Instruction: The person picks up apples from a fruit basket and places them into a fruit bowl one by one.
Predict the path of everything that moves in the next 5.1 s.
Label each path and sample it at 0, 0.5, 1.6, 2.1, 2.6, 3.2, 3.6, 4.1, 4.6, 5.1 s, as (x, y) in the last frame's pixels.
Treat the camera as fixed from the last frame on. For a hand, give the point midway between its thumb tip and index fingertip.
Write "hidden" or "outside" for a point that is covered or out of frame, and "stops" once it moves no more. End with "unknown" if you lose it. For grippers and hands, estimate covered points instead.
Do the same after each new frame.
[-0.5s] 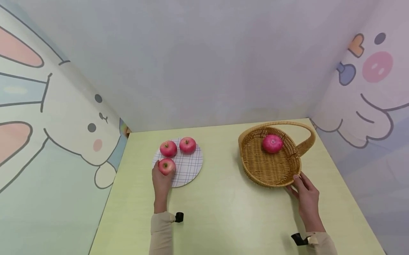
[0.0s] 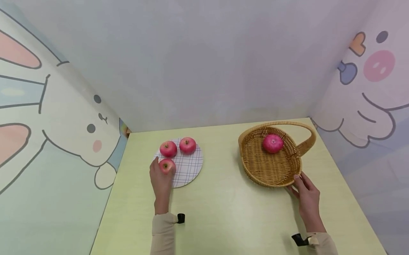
left hand: (164, 164) (177, 159) (238, 161) (263, 156) (274, 149) (278, 139) (278, 139) (277, 141) (279, 140) (281, 140)

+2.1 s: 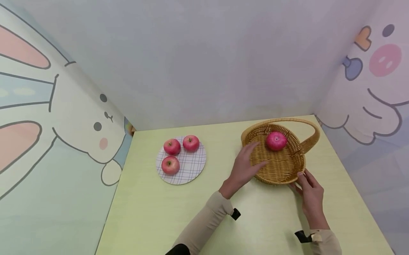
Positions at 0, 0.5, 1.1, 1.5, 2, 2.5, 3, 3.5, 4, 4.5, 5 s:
deep pink apple: (277, 141) (277, 141) (277, 139) (278, 139) (278, 139) (279, 138) (280, 138) (280, 146) (272, 154) (247, 163) (226, 165)
left hand: (266, 153) (277, 146) (281, 137) (281, 136) (280, 138) (282, 138) (285, 137) (285, 146) (278, 155) (253, 163) (229, 165)

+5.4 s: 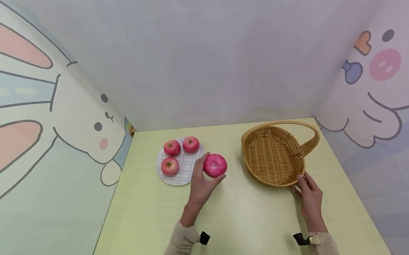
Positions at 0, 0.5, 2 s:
deep pink apple: (215, 166) (201, 162) (193, 162)
left hand: (217, 166) (201, 161) (191, 161)

